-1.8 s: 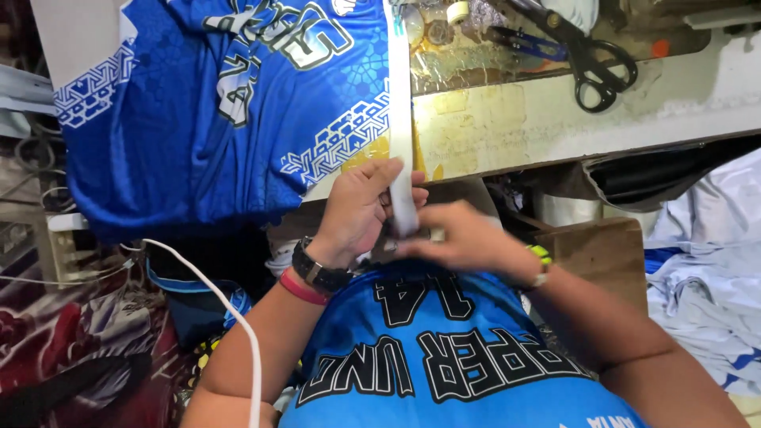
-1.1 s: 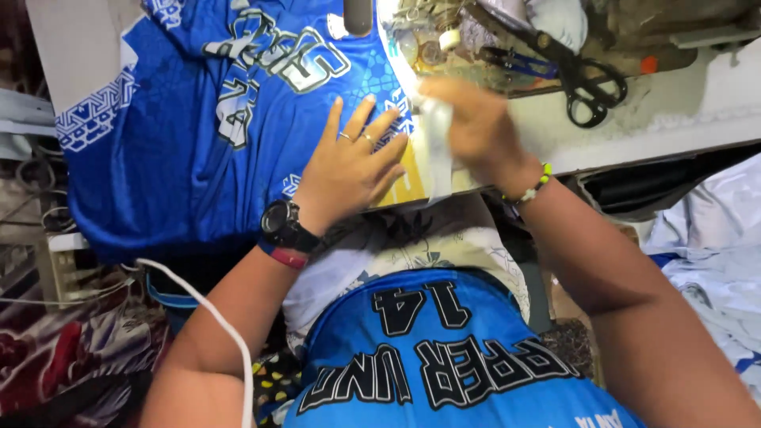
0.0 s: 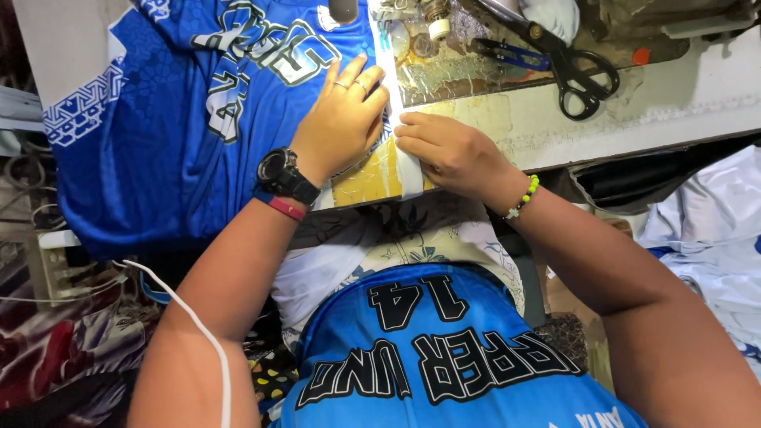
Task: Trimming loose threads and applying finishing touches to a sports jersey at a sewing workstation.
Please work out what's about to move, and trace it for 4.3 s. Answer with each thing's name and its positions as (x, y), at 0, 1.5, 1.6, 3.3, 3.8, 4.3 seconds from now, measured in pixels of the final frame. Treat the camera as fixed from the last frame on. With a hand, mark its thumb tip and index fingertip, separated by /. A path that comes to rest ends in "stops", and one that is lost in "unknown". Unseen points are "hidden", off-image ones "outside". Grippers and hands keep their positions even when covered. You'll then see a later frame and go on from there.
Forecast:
blue and white jersey with number 24: (208, 119) (189, 108) (191, 108) (189, 106) (193, 97) (134, 114)
white fabric binding strip: (407, 160) (404, 154) (402, 156) (405, 144) (405, 144) (371, 143)
left hand: (377, 111)/(381, 101) (374, 96)/(377, 89) (371, 84)/(375, 78) (392, 61)/(386, 4) (397, 61)/(388, 10) (310, 28)/outside
right hand: (412, 144)/(395, 142) (404, 101)/(388, 100) (404, 96)/(387, 92) unknown

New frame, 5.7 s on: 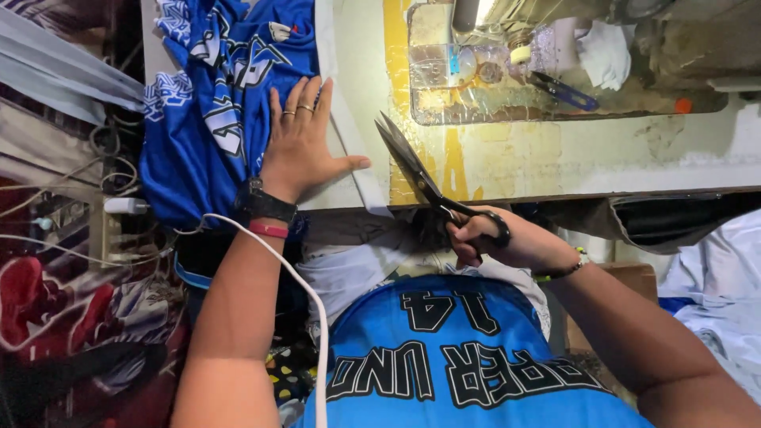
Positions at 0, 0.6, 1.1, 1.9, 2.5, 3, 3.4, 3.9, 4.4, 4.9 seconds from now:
blue and white jersey with number 24: (226, 107) (221, 122) (228, 119) (240, 117) (231, 116) (241, 131) (258, 150) (296, 165) (618, 322) (483, 257)
large black scissors: (438, 196) (422, 182) (464, 139) (639, 105) (620, 99) stops
white fabric binding strip: (363, 172) (358, 181) (357, 179) (280, 239) hidden hidden hidden hidden hidden hidden
left hand: (371, 160)/(328, 80) (367, 169)/(328, 84) (370, 191)/(351, 97) (250, 222)/(264, 233) (373, 13)/(353, 11) (371, 134)/(351, 122) (441, 176)/(440, 158) (594, 303)/(607, 234) (520, 340)/(524, 323) (460, 262)/(481, 249)
right hand: (458, 235)/(468, 243) (440, 215)/(452, 225) (488, 159)/(502, 158) (613, 134)/(658, 140) (416, 250)/(429, 262) (437, 277)/(444, 267) (545, 260)/(543, 200) unknown

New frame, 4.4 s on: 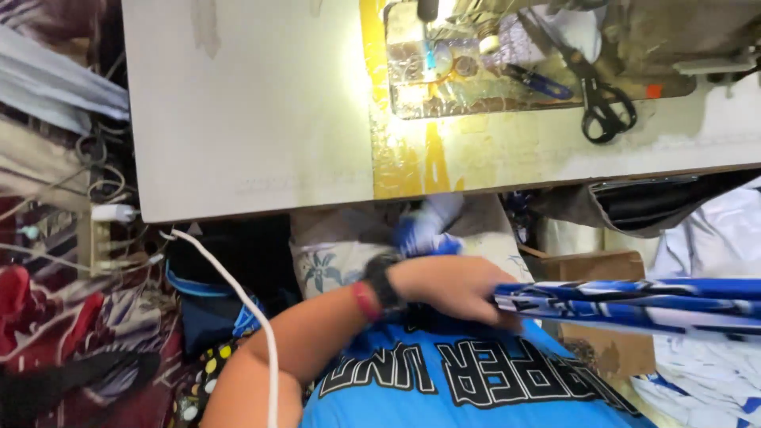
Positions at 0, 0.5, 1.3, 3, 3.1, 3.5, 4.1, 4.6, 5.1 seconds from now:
blue and white jersey with number 24: (594, 303) (464, 249) (462, 272) hidden hidden (577, 311) (588, 300) stops
blue and white jersey with black lettering: hidden hidden hidden hidden hidden outside outside (248, 403) (260, 406)
black polka dot bag: (204, 380) (204, 380) (204, 380) (204, 380) (204, 380) (204, 380) (204, 380) (204, 380) outside
left hand: (504, 328)/(508, 312) (443, 255)/(463, 242) (472, 278)/(477, 247) (412, 277)/(416, 263) (394, 278)/(396, 270) (289, 423)/outside (260, 420)/outside (261, 385)/(236, 386) outside
right hand: (730, 329)/(708, 323) (548, 331)/(536, 326) (544, 241)/(537, 261) unknown

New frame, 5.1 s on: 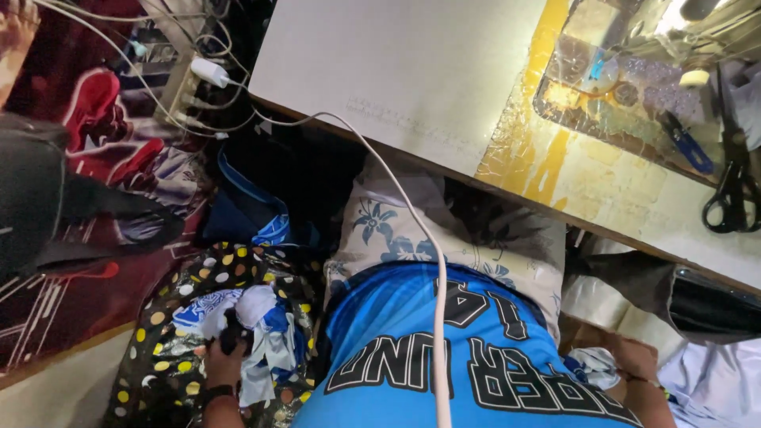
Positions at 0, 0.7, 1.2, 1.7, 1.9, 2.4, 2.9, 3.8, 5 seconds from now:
blue and white jersey with black lettering: (244, 311) (244, 311) (220, 313) (301, 296) (455, 266) (566, 239) (518, 191) (504, 187) (497, 223)
black polka dot bag: (214, 333) (222, 367) (211, 361) stops
left hand: (243, 338)/(229, 335) (161, 362)/(141, 363) (251, 327)/(227, 312) (301, 297)/(316, 262) (489, 253)/(496, 218) (584, 255)/(654, 184) (550, 167)/(565, 141) outside (473, 189)/(496, 178)
right hand: (611, 335)/(616, 343) (589, 316)/(598, 314) (599, 322)/(600, 316) (592, 286)/(591, 301) (553, 282)/(541, 250) (593, 281)/(635, 218) (586, 216)/(602, 161) (689, 307)/(663, 268) (590, 222)/(562, 228)

